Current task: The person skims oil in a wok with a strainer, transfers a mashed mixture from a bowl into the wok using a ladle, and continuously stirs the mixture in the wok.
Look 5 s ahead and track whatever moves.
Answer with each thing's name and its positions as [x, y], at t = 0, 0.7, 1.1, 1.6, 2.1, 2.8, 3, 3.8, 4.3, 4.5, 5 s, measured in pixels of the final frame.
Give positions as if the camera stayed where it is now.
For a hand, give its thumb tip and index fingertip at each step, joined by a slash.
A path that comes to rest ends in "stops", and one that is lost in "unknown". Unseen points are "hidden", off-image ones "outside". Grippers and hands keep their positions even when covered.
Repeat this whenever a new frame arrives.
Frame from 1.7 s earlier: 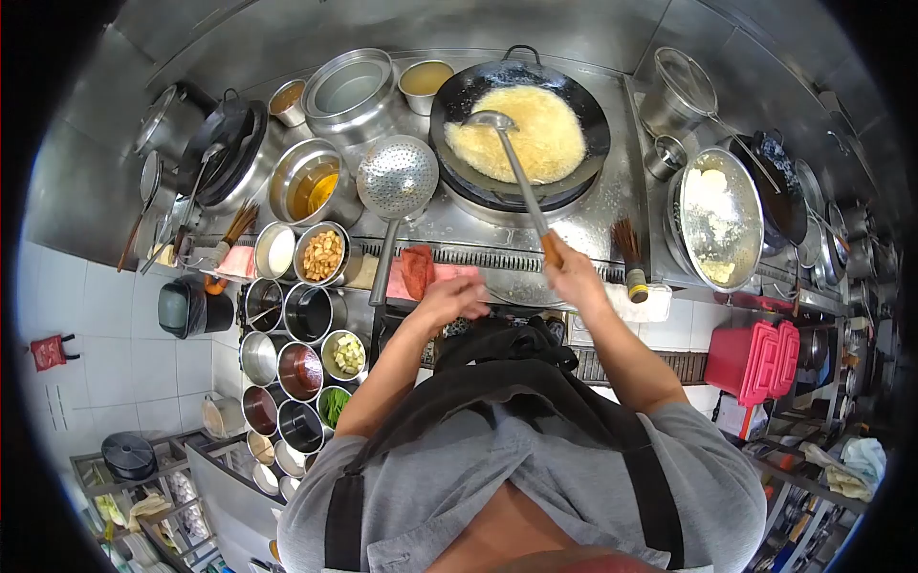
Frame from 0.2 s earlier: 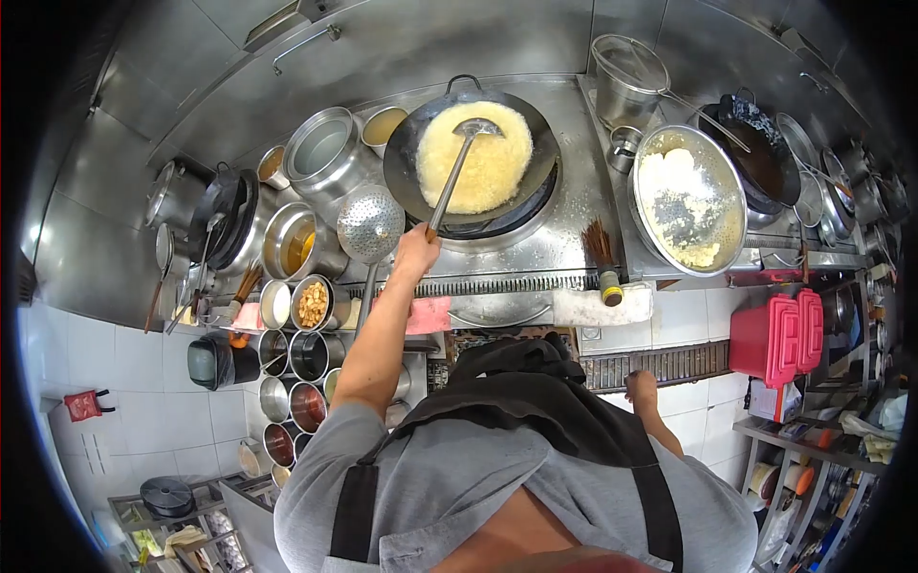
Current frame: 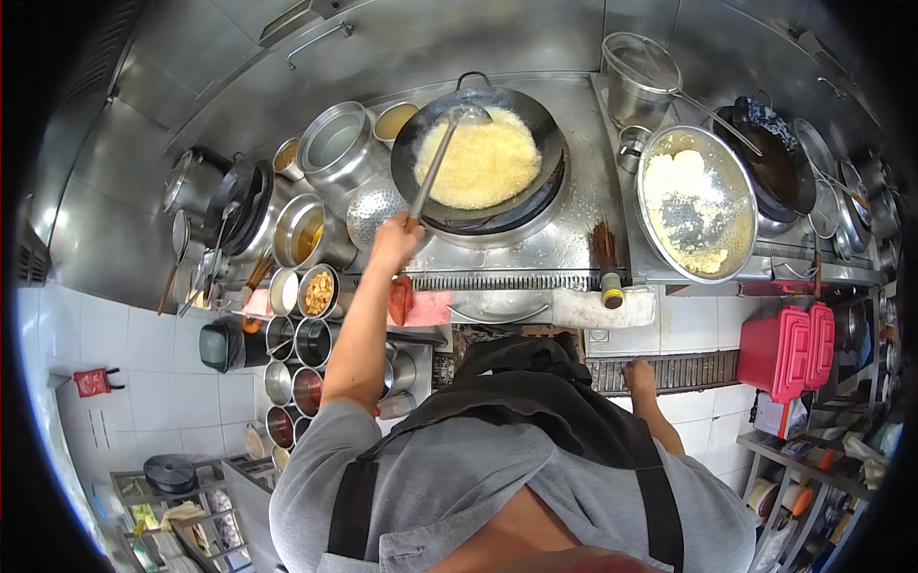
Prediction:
long metal wok spatula with wooden handle: [435, 165] [419, 246] [446, 202] [453, 168] [408, 230] [452, 197] [458, 178] [404, 219] [437, 220] [445, 199] [446, 166]
left hand: [420, 231]/[412, 224] [393, 324]/[388, 308] [426, 267]/[420, 257] [439, 227]/[433, 223] [374, 312]/[369, 294] [437, 260]/[430, 257] [444, 240]/[438, 238] [378, 302]/[375, 287] [420, 291]/[414, 275] [429, 267]/[422, 257] [433, 222]/[429, 221]

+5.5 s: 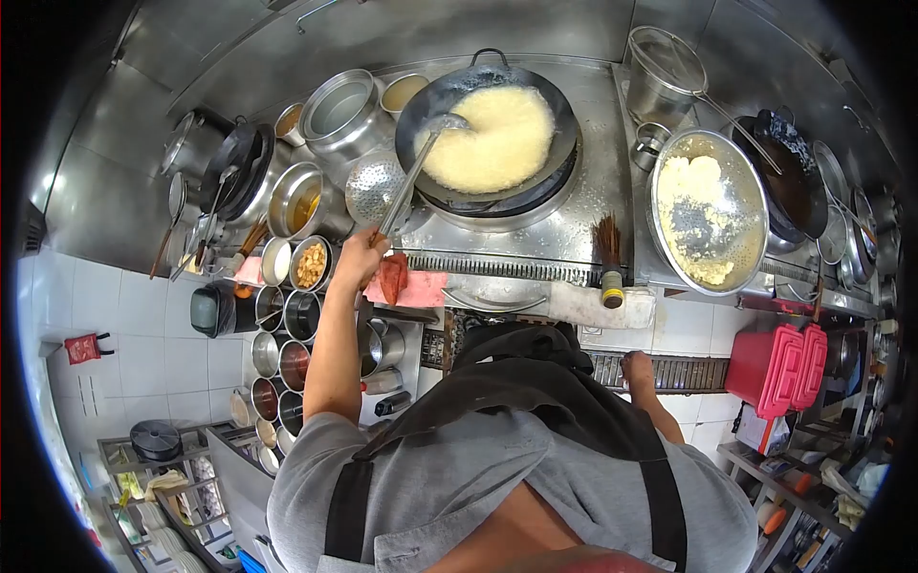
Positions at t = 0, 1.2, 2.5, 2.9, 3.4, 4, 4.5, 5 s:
long metal wok spatula with wooden handle: [410, 178] [460, 153] [443, 187] [458, 158] [429, 156] [424, 219] [457, 179] [451, 146]
left hand: [387, 243]/[382, 231] [443, 213]/[438, 210] [415, 256]/[412, 246] [437, 221]/[431, 217] [406, 222]/[400, 211] [389, 297]/[386, 283] [436, 245]/[430, 236] [435, 208]/[428, 198]
right hand: [626, 360]/[626, 362] [626, 370]/[627, 372] [626, 366]/[627, 369] [595, 326]/[593, 319] [710, 494]/[693, 471] [546, 377]/[542, 362] [617, 362]/[622, 365] [627, 382]/[624, 389]

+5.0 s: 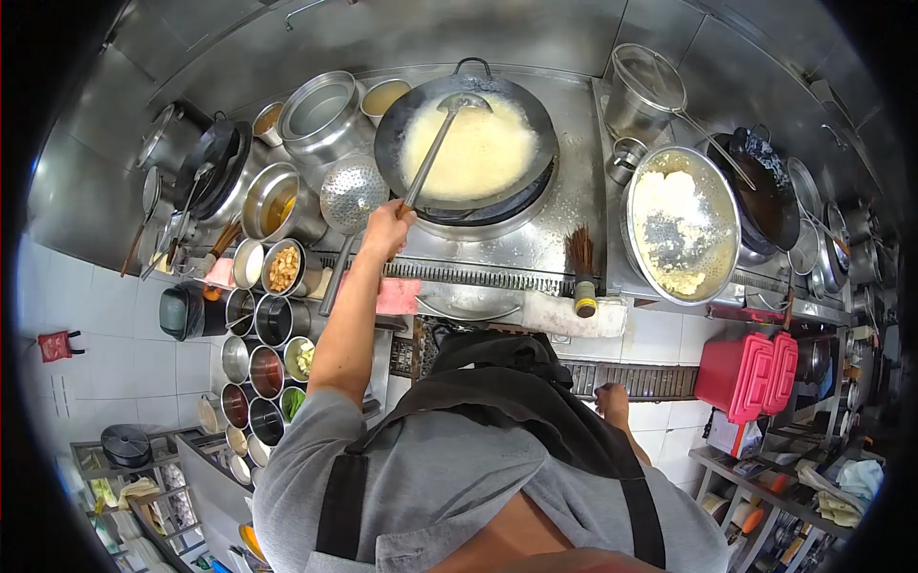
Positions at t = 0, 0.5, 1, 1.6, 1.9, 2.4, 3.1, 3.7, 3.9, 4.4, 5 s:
long metal wok spatula with wooden handle: [432, 153] [370, 222] [419, 195] [438, 153] [401, 162] [395, 228] [437, 163] [392, 176] [381, 226] [423, 195] [441, 154]
left hand: [413, 214]/[406, 204] [335, 297]/[332, 281] [392, 264]/[385, 250] [418, 211]/[413, 205] [372, 235]/[367, 221] [365, 300]/[363, 283] [416, 224]/[409, 215] [358, 253]/[358, 241] [344, 301]/[344, 287] [395, 266]/[389, 251] [421, 209]/[418, 207]
right hand: [600, 390]/[596, 397] [598, 375]/[596, 378] [603, 365]/[605, 368] [600, 388]/[598, 394] [599, 378]/[597, 380] [597, 366]/[598, 370] [600, 387]/[599, 392] [599, 378]/[600, 380] [599, 372]/[600, 375] [599, 362]/[600, 364] [601, 385]/[600, 390]

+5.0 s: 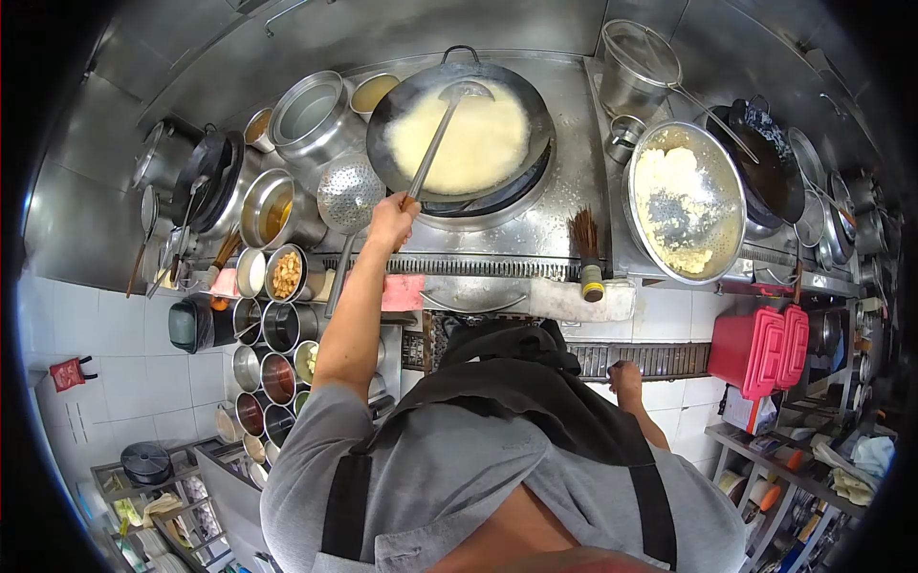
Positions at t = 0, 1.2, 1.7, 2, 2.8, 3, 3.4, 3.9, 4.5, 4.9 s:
long metal wok spatula with wooden handle: [433, 146] [423, 180] [422, 146] [390, 163] [415, 207] [430, 188] [436, 152] [398, 153] [395, 221] [424, 171]
left hand: [418, 205]/[415, 202] [402, 250]/[398, 245] [405, 204]/[402, 208] [368, 224]/[365, 230] [386, 285]/[386, 279] [405, 259]/[402, 260] [415, 212]/[410, 216] [366, 228]/[366, 222] [367, 299]/[367, 286] [403, 240]/[398, 240]
right hand: [613, 369]/[612, 374] [611, 353]/[611, 356] [614, 365]/[611, 371] [611, 363]/[612, 367] stops

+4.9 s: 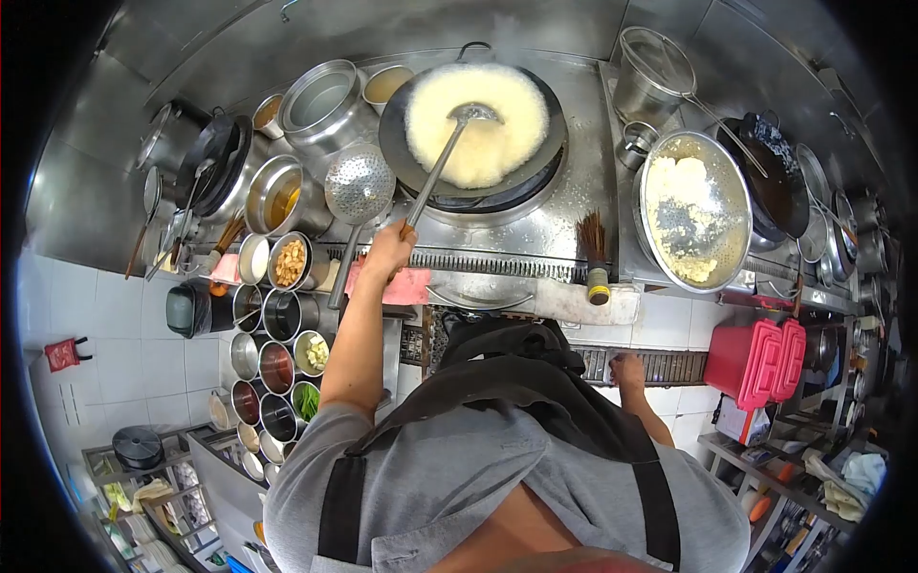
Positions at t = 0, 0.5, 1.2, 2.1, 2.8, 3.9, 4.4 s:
long metal wok spatula with wooden handle: [439, 165] [446, 142] [402, 224] [448, 142] [402, 203] [450, 142] [411, 140]
left hand: [414, 233]/[408, 233] [427, 202]/[424, 202] [369, 310]/[367, 292] [427, 204]/[422, 206] [363, 296]/[358, 276] [426, 201]/[425, 199] [389, 206]/[389, 199]
right hand: [615, 361]/[614, 365] [613, 376]/[610, 380] [609, 357]/[609, 359] [610, 376]/[607, 382] [605, 363]/[604, 364] [613, 378]/[609, 383] [612, 374]/[611, 379]

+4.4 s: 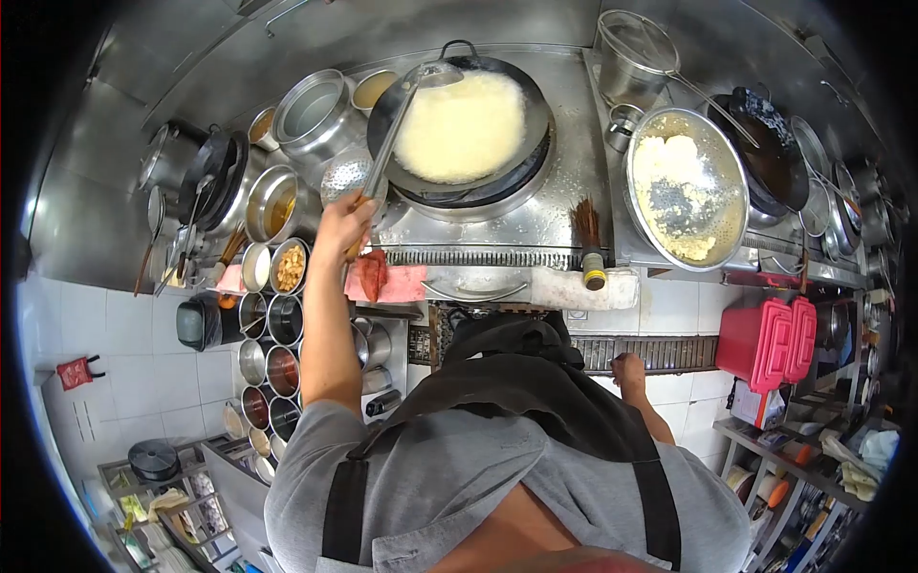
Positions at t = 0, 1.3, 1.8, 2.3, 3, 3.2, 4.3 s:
long metal wok spatula with wooden handle: [390, 139] [484, 154] [452, 141] [443, 184] [494, 186] [480, 166] [498, 216]
left hand: [373, 204]/[374, 197] [483, 268]/[490, 251] [370, 278]/[359, 268] [381, 278]/[366, 267] stops
right hand: [616, 361]/[615, 366] [535, 227]/[532, 193] [488, 213]/[495, 181] [486, 270]/[493, 236] [539, 278]/[541, 241] [526, 250]/[525, 213] [552, 316]/[559, 282]

